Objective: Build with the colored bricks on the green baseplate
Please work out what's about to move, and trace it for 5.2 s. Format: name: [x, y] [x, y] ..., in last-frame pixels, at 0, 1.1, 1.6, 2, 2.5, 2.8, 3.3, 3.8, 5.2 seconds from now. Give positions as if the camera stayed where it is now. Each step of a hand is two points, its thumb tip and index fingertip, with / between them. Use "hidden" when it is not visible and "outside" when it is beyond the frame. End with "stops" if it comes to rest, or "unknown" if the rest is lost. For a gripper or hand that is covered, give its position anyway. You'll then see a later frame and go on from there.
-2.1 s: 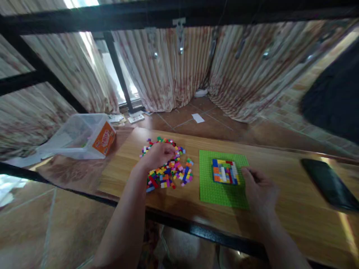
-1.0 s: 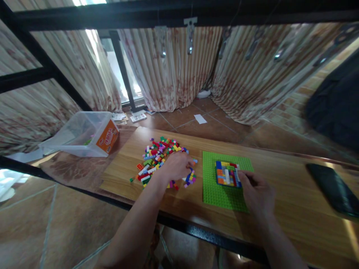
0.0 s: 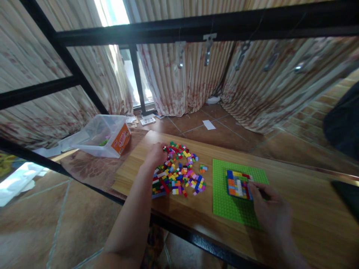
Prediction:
left hand: [164, 153]/[169, 147] [180, 151]/[182, 155] [182, 156]/[182, 159] [183, 157]/[181, 160] [183, 152]/[181, 157] [184, 154]/[183, 156] [184, 154]/[182, 159] [199, 156]/[196, 162] [238, 196]/[238, 178]
right hand: [251, 185]/[248, 186] [258, 184]/[252, 186] stops

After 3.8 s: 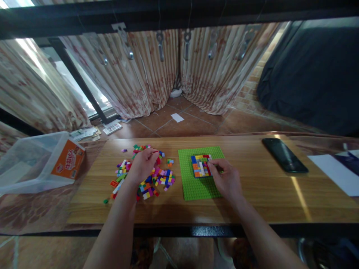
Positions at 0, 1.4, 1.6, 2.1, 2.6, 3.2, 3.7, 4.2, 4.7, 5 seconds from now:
left hand: [160, 154]/[159, 161] [202, 178]/[200, 162] [199, 180]/[199, 165] [199, 176]/[199, 165] [199, 175]/[200, 165] [202, 176]/[202, 165] [201, 175]/[202, 166] [201, 176]/[202, 166] [204, 178]/[201, 163] [171, 156]/[172, 152]
right hand: [210, 163]/[208, 166] [212, 163]/[208, 166] [211, 164]/[208, 166] [211, 164]/[208, 166] [205, 167]/[209, 158] [206, 167]/[207, 159] [207, 168]/[207, 160] [206, 168]/[207, 160] [206, 167]/[208, 161] [209, 164]/[210, 161]

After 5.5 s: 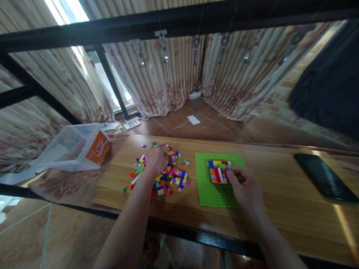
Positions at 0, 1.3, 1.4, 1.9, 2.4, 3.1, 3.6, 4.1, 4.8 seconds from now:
yellow brick: hidden [221, 174] [221, 174] [231, 170] [228, 170] stops
left hand: [165, 156]/[171, 151] [218, 176]/[224, 165] [217, 175]/[222, 164] [212, 175]/[216, 164] [212, 175]/[217, 165] [212, 175]/[217, 164] [212, 176]/[217, 165] [211, 177]/[217, 165] [167, 152]/[171, 149]
right hand: [229, 171]/[229, 169] [224, 177]/[218, 173] [225, 177]/[220, 175] [234, 173]/[231, 171] [230, 173]/[229, 173] [232, 170]/[228, 170] [230, 168]/[227, 170] [228, 168]/[225, 170] [236, 167]/[233, 170]

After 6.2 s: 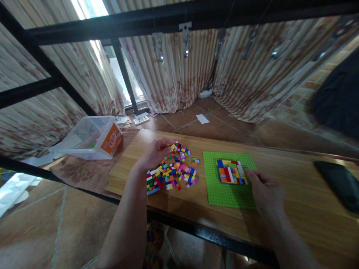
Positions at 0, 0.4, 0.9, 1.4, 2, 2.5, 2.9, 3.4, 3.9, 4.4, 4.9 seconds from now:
small pink brick: [173, 146] [178, 153] [188, 154] [209, 165] [226, 173] [223, 174] hidden hidden hidden hidden hidden
small yellow brick: hidden hidden hidden hidden hidden [224, 179] [224, 174] [238, 173] [234, 176] stops
left hand: [173, 149]/[177, 146] [179, 157]/[179, 156] [189, 158]/[190, 159] [212, 168]/[214, 163] [232, 179]/[234, 175] [225, 174]/[225, 182] [225, 172]/[228, 179] [193, 161]/[195, 166] [186, 163]/[193, 161] [214, 175]/[228, 168] [224, 185]/[235, 175]
right hand: [247, 170]/[245, 172] [247, 170]/[245, 172] [247, 170]/[243, 172] [241, 171]/[238, 168] [223, 183]/[223, 171] [221, 181]/[222, 172] [228, 181]/[222, 172] [245, 175]/[243, 175] [236, 179]/[235, 180] stops

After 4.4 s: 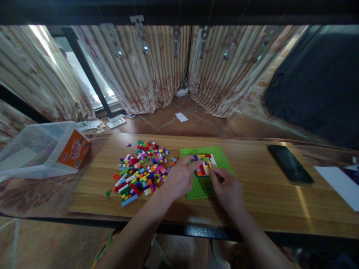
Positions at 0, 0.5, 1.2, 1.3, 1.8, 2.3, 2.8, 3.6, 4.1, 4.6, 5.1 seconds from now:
white brick: hidden hidden hidden hidden hidden [157, 163] [200, 175] [208, 169] [210, 170] hidden hidden
left hand: [191, 173]/[202, 163] [200, 180]/[209, 169] [152, 168]/[158, 169] [134, 172]/[138, 172] [126, 185]/[129, 183] [158, 170]/[155, 175] [207, 183]/[202, 185] [199, 174]/[203, 170] [196, 181]/[210, 167] [196, 180]/[209, 165] [199, 179]/[208, 167]
right hand: [211, 172]/[208, 173] [211, 173]/[209, 173] [217, 169]/[217, 171] [215, 169]/[215, 172] [212, 170]/[213, 171] [207, 172]/[205, 171] [201, 183]/[200, 173] [212, 173]/[212, 175] stops

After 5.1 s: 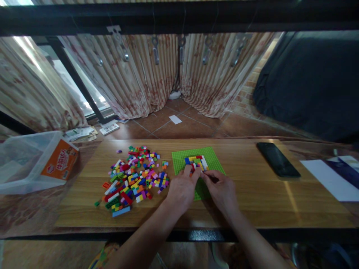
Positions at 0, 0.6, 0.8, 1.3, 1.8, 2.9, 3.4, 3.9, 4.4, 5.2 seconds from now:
small light blue brick: [167, 164] [167, 164] [167, 164] [167, 164] [167, 164] [178, 167] [190, 171] [185, 169] stops
small green and orange brick piece: [164, 163] [164, 163] [164, 163] [164, 163] [164, 163] [180, 170] [192, 175] [213, 169] [214, 172] [207, 169]
left hand: [191, 182]/[200, 169] [195, 180]/[199, 170] [196, 179]/[200, 171] [170, 168]/[176, 163] [152, 171]/[159, 171] [179, 172]/[183, 167] [192, 179]/[192, 176] [189, 175]/[188, 174] [186, 174]/[186, 174] [184, 172]/[184, 173]
right hand: [204, 173]/[202, 176] [204, 173]/[202, 176] [204, 174]/[201, 176] [209, 170]/[209, 172] [203, 173]/[203, 175] [196, 177]/[193, 174] [194, 178]/[192, 177] [215, 168]/[215, 171] [213, 168]/[218, 169] [209, 171]/[207, 168]

